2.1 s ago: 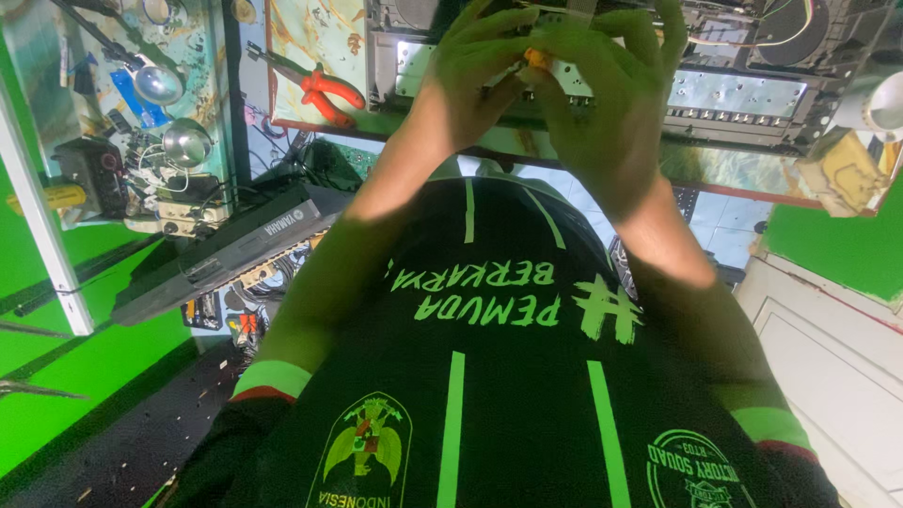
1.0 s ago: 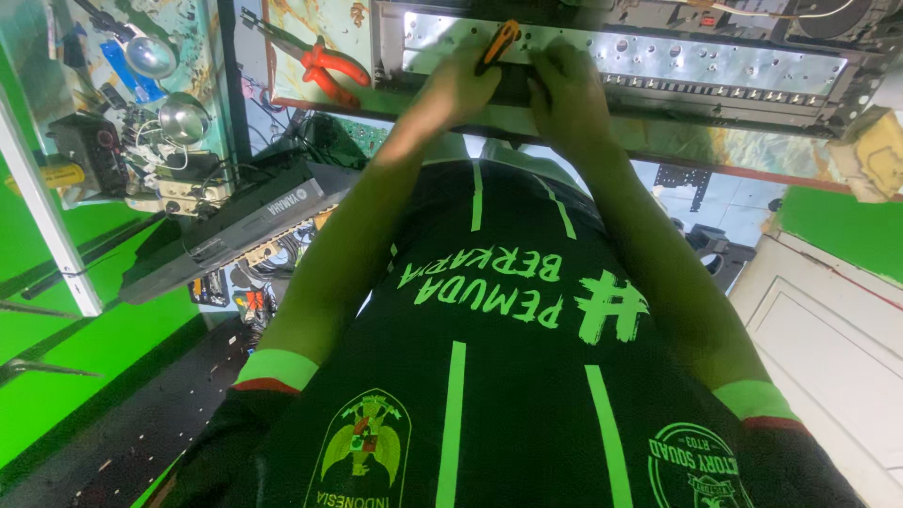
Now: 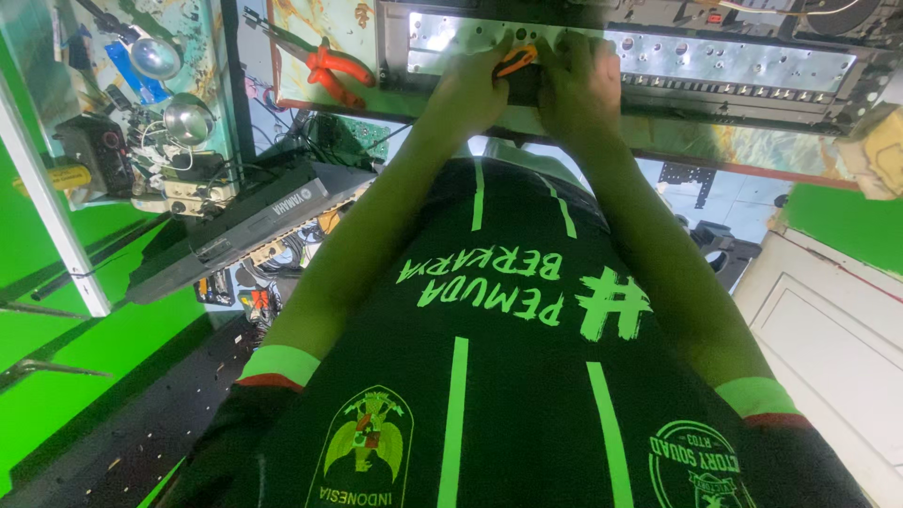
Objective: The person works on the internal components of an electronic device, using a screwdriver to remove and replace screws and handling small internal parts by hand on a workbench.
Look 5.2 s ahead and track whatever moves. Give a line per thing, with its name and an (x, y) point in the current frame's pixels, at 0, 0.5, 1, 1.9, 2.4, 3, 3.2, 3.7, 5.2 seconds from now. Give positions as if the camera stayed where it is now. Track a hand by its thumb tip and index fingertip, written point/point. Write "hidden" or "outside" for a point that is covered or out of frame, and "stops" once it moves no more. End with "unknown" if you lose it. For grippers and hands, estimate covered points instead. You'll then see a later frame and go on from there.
orange and black screwdriver: (514, 62) (506, 69) (514, 86) (603, 111) (639, 121) (568, 32) (541, 18) (533, 18) (539, 27)
left hand: (495, 87)/(502, 42) (492, 85)/(500, 32) (495, 103)/(495, 82) (514, 134)/(514, 124) (550, 134)/(553, 125) (507, 96)/(498, 112) (496, 88)/(479, 101) stops
right hand: (542, 79)/(542, 46) (543, 87)/(540, 38) (534, 104)/(540, 59) (559, 118)/(557, 111) (593, 119)/(583, 120) (562, 92)/(623, 37) (561, 91)/(606, 42) (565, 87)/(590, 48) (562, 79)/(576, 38)

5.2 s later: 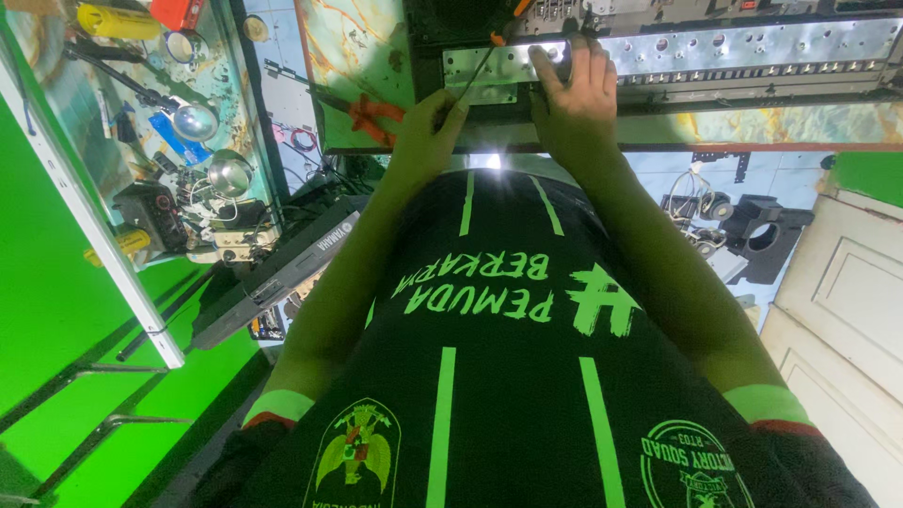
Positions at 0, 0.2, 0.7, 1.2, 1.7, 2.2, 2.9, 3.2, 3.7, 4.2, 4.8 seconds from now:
orange and black screwdriver: (497, 40) (493, 41) (488, 44) (491, 45) (578, 59) (657, 91) (621, 179) (608, 183) (613, 179) (646, 158) (571, 15)
left hand: (463, 104)/(455, 116) (460, 103)/(452, 117) (459, 110)/(455, 122) (460, 110)/(457, 122) (467, 131)/(471, 122) (466, 133)/(468, 115) (459, 62)/(458, 51) (463, 52)/(464, 37) (489, 41)/(489, 34) (506, 37)/(504, 28) (606, 73)/(601, 69)
right hand: (531, 84)/(537, 43) (525, 104)/(536, 51) (518, 106)/(528, 49) (501, 109)/(521, 48) (499, 84)/(490, 91) (528, 115)/(522, 122) (528, 111)/(522, 95) (529, 118)/(530, 107) (535, 111)/(536, 107) (553, 92)/(535, 109) (532, 109)/(530, 108)

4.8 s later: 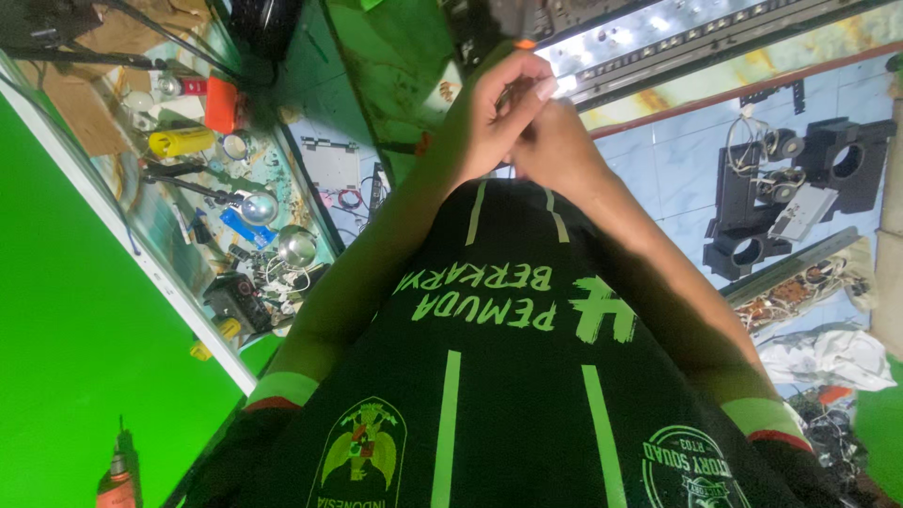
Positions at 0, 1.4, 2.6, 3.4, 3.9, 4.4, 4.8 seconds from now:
orange and black screwdriver: (523, 45) (515, 66) (528, 65) (535, 73) (519, 74) (515, 65) (495, 68)
left hand: (556, 88)/(552, 85) (546, 96)/(546, 87) (557, 77)/(557, 77) (554, 89)/(558, 87) (543, 96)/(541, 90) (537, 97)/(532, 95) (522, 91)/(519, 87)
right hand: (508, 132)/(507, 132) (568, 92)/(561, 91) (573, 77)/(567, 75) (572, 79)/(567, 76) (572, 90)/(569, 79) (553, 77)/(551, 73) (544, 81)/(541, 75)

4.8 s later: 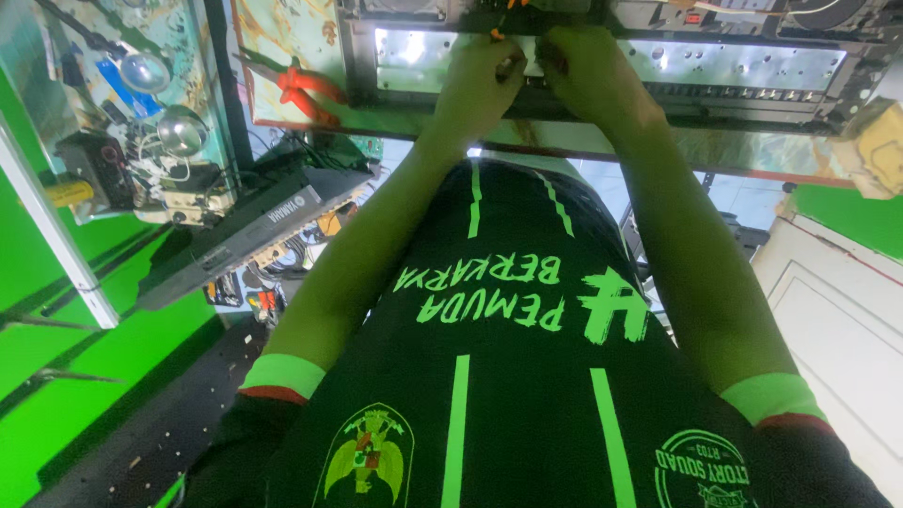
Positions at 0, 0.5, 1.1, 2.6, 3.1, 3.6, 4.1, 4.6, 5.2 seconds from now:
orange and black screwdriver: (501, 25) (487, 29) (486, 31) (509, 39) (497, 44) (490, 49) stops
left hand: (523, 64)/(520, 58) (514, 60)/(511, 54) (515, 57)/(512, 48) (523, 67)/(530, 45) (513, 82)/(515, 62) (507, 87)/(506, 65) (508, 88)/(506, 72) stops
right hand: (548, 61)/(546, 53) (537, 54)/(543, 43) (536, 45)/(537, 45) (564, 82)/(553, 51) (570, 77)/(563, 43) (575, 74)/(564, 41) stops

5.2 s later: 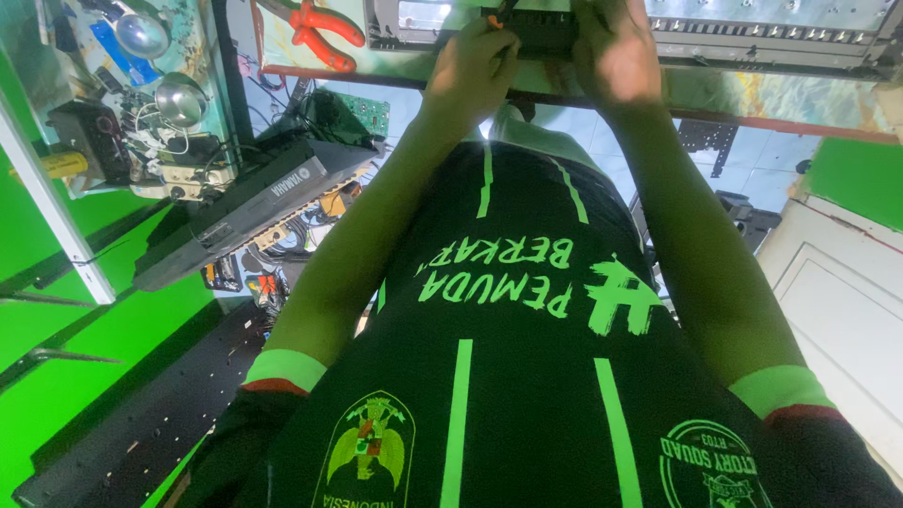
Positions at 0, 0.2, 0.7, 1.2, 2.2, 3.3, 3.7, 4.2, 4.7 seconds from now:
orange and black screwdriver: (497, 18) (498, 19) (496, 19) (494, 21) (498, 23) (549, 20) (624, 71) outside (535, 1)
left hand: (516, 57)/(515, 43) (515, 53)/(513, 43) (516, 54)/(513, 37) (513, 55)/(513, 45) (513, 59)/(513, 42) (543, 80)/(542, 77) (529, 111)/(521, 93) (524, 36)/(507, 43) (538, 21)/(533, 20)
right hand: (591, 39)/outside (588, 40)/(581, 1) (589, 37)/outside (592, 35)/(584, 5) (590, 35)/(581, 2) (567, 55)/(570, 26) (609, 77)/(598, 77) (617, 44)/(624, 2) (617, 40)/(617, 19)

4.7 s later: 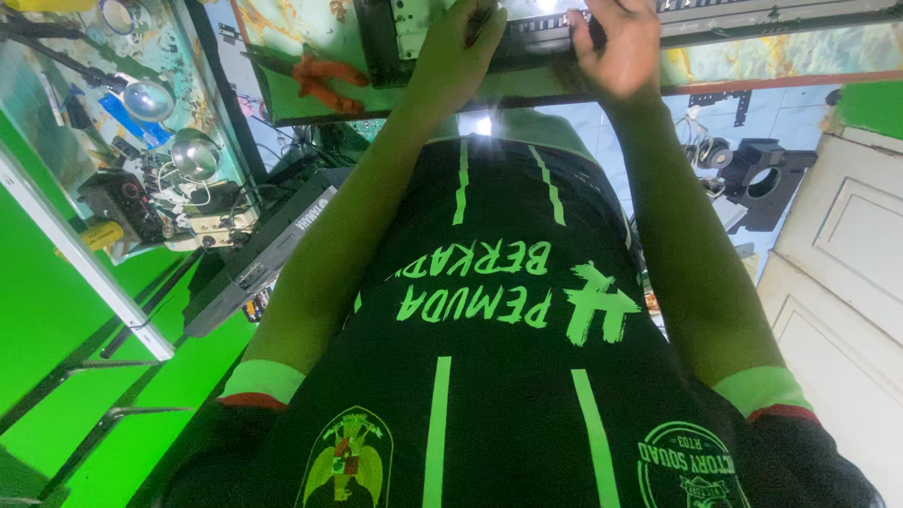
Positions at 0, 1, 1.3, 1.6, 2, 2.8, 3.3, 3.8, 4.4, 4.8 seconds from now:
orange and black screwdriver: outside (506, 0) (611, 61) (627, 96) (681, 140) (606, 119) (599, 128) (619, 141) (692, 155) (740, 177)
left hand: (501, 19)/(498, 18) (497, 30)/(502, 34) (521, 96)/(527, 83) (505, 88)/(506, 76) (496, 91)/(515, 60) (439, 7)/(441, 4) outside outside (420, 43)/(414, 39) (450, 29)/(459, 5)
right hand: (585, 24)/(582, 4) (582, 36)/(592, 15) (532, 69)/(521, 72) (559, 81)/(532, 80) (543, 88)/(527, 77) (513, 73)/(503, 56) (519, 85)/(504, 67) (526, 83)/(520, 57) (564, 84)/(555, 76) (555, 90)/(547, 65)

